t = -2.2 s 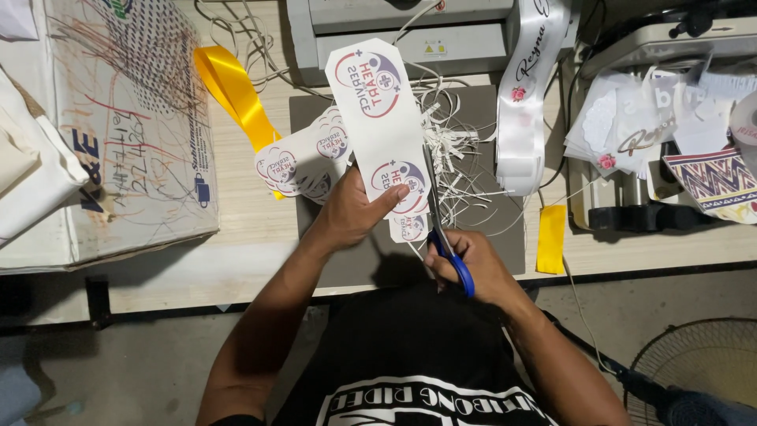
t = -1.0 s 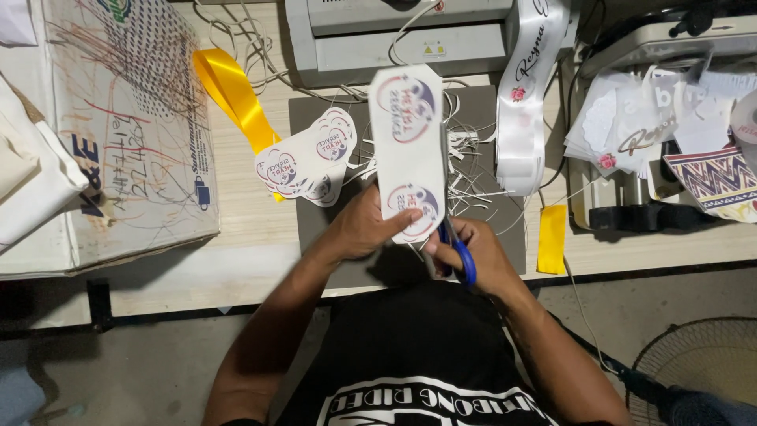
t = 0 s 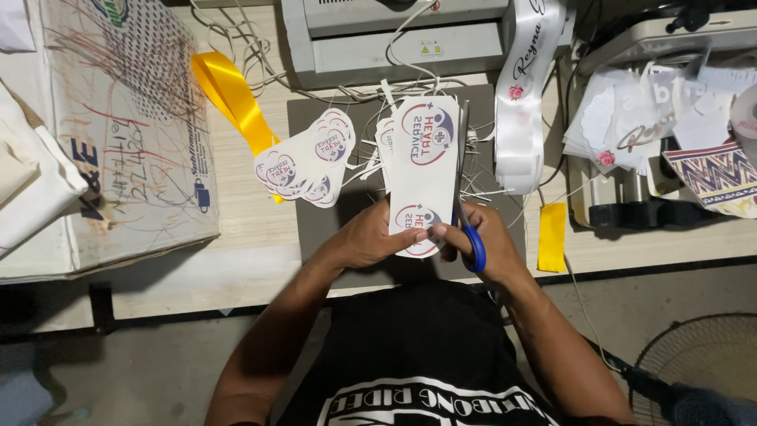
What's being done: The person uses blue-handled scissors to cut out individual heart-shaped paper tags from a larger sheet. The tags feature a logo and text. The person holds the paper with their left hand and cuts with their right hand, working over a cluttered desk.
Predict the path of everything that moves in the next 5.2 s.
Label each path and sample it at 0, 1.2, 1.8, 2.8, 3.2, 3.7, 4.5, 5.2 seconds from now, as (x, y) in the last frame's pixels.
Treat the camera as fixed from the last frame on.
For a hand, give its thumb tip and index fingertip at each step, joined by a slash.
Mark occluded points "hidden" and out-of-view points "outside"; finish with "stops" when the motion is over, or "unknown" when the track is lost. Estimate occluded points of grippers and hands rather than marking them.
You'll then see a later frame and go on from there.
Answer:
blue-handled scissors: (460, 207) (484, 204) (493, 209) (483, 181) (439, 206) (434, 211) (446, 215) (432, 224)
white paper strip with two heart logos: (422, 176) (399, 190) (396, 196) (399, 165) (354, 166) (358, 167) (351, 132) (373, 115)
left hand: (423, 235)/(427, 214) (378, 246)/(389, 218) (372, 246)/(382, 217) (409, 207)/(416, 183) (409, 173)/(408, 167) (414, 176)/(409, 158) (404, 175)/(403, 131) (402, 173)/(401, 160)
right hand: (434, 226)/(435, 228) (474, 235)/(485, 238) (490, 240)/(502, 242) (449, 194)/(446, 189) (420, 230)/(416, 226) (415, 238)/(417, 239) (439, 247)/(444, 249) (418, 253)/(421, 253)

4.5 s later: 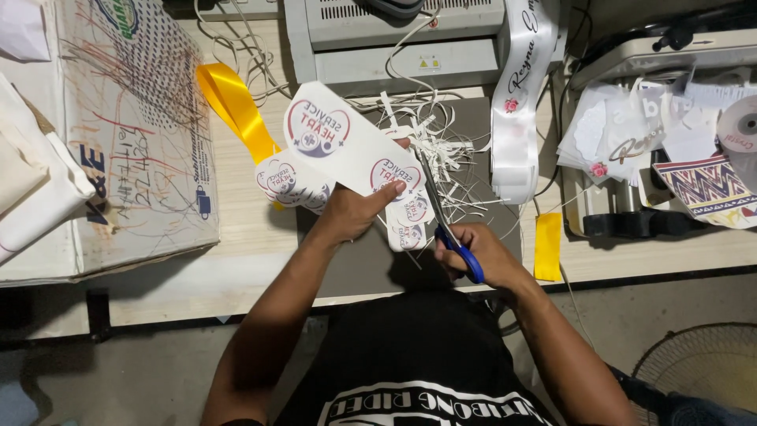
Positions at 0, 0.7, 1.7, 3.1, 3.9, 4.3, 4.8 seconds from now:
blue-handled scissors: (444, 225) (430, 233) (430, 231) (448, 219) (453, 212) (460, 205) (467, 207)
white paper strip with two heart logos: (352, 144) (373, 128) (381, 136) (412, 169) (417, 184) (409, 186) (400, 196)
left hand: (403, 185)/(402, 143) (401, 184)/(400, 172) (404, 191)/(404, 170) (420, 221)/(423, 207) (419, 236)/(424, 216) (406, 237)/(411, 214) (387, 245)/(393, 219)
right hand: (437, 255)/(442, 258) (416, 262)/(419, 262) (418, 260)/(423, 262) (422, 237)/(424, 243) (431, 227)/(431, 230) (443, 232)/(451, 239) (456, 242)/(465, 244)

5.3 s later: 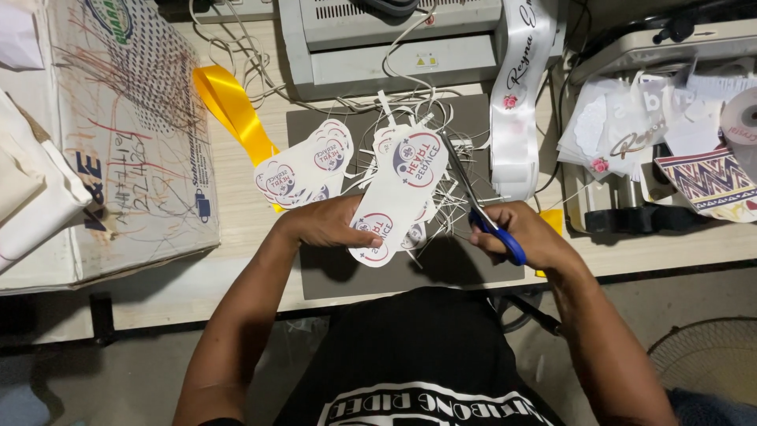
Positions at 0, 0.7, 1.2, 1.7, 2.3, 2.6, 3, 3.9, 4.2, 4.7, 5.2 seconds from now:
blue-handled scissors: (477, 207) (492, 211) (457, 211) (481, 185) (452, 199) (457, 198) (457, 198) (464, 198) (490, 191) (484, 185) (479, 185)
white paper strip with two heart logos: (397, 199) (402, 210) (406, 181) (394, 202) (291, 159) stops
white paper strip with two heart logos: hidden hidden hidden (397, 172) (397, 172) (397, 172) (403, 174) (403, 176) (411, 185) (403, 214) (379, 212)
left hand: (379, 245)/(387, 220) (380, 252)/(391, 227) (422, 226)/(421, 210) (358, 195)/(357, 190) (271, 177)/(265, 174) (329, 194)/(310, 182) (409, 227)/(410, 204) (406, 193)/(406, 189) (392, 210)/(392, 203) (357, 211)/(357, 213) (420, 224)/(426, 212)
right hand: (469, 239)/(481, 241) (489, 244)/(493, 243) (430, 238)/(431, 227) (455, 207)/(459, 204) (445, 223)/(459, 216) (447, 222)/(462, 217) (447, 221)/(464, 219) (451, 216)/(465, 219) (472, 201)/(465, 210) (457, 207)/(457, 201) (443, 208)/(449, 201)

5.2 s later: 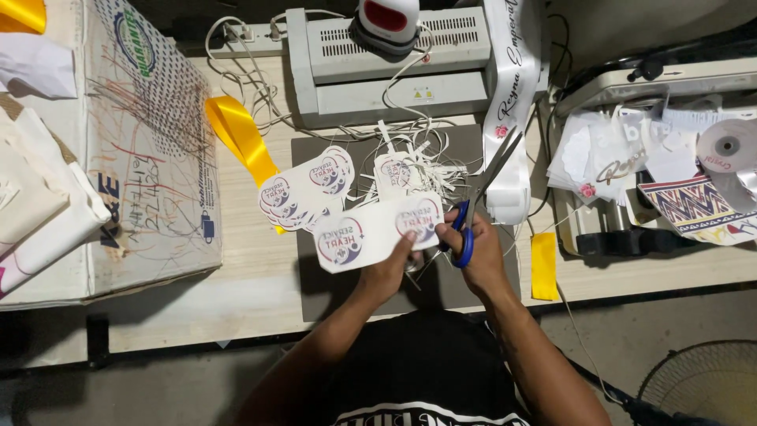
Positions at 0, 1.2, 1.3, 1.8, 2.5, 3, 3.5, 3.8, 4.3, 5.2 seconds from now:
blue-handled scissors: (472, 206) (427, 250) (426, 251) (430, 253) (432, 243) (437, 242) (446, 240) (435, 243) (434, 240) (446, 240)
white paper strip with two heart logos: (378, 232) (371, 229) (369, 227) (362, 223) (362, 226) (357, 222) (349, 205) (355, 216) (365, 234) (358, 216)
left hand: (418, 243)/(423, 232) (413, 217)/(421, 217) (409, 215)/(418, 209) (404, 214)/(424, 219) (415, 217)/(420, 209) (409, 213)/(414, 217) (398, 208)/(403, 204) (411, 214)/(414, 214) (420, 230)/(424, 221) (410, 223)/(412, 223)
right hand: (439, 228)/(444, 221) (409, 273)/(411, 277) (408, 274)/(412, 279) (419, 279)/(420, 283) (416, 270)/(416, 269) (424, 269)/(427, 272) (430, 272)/(431, 268) (417, 274)/(419, 270) (415, 270)/(419, 273) (432, 272)/(434, 267)

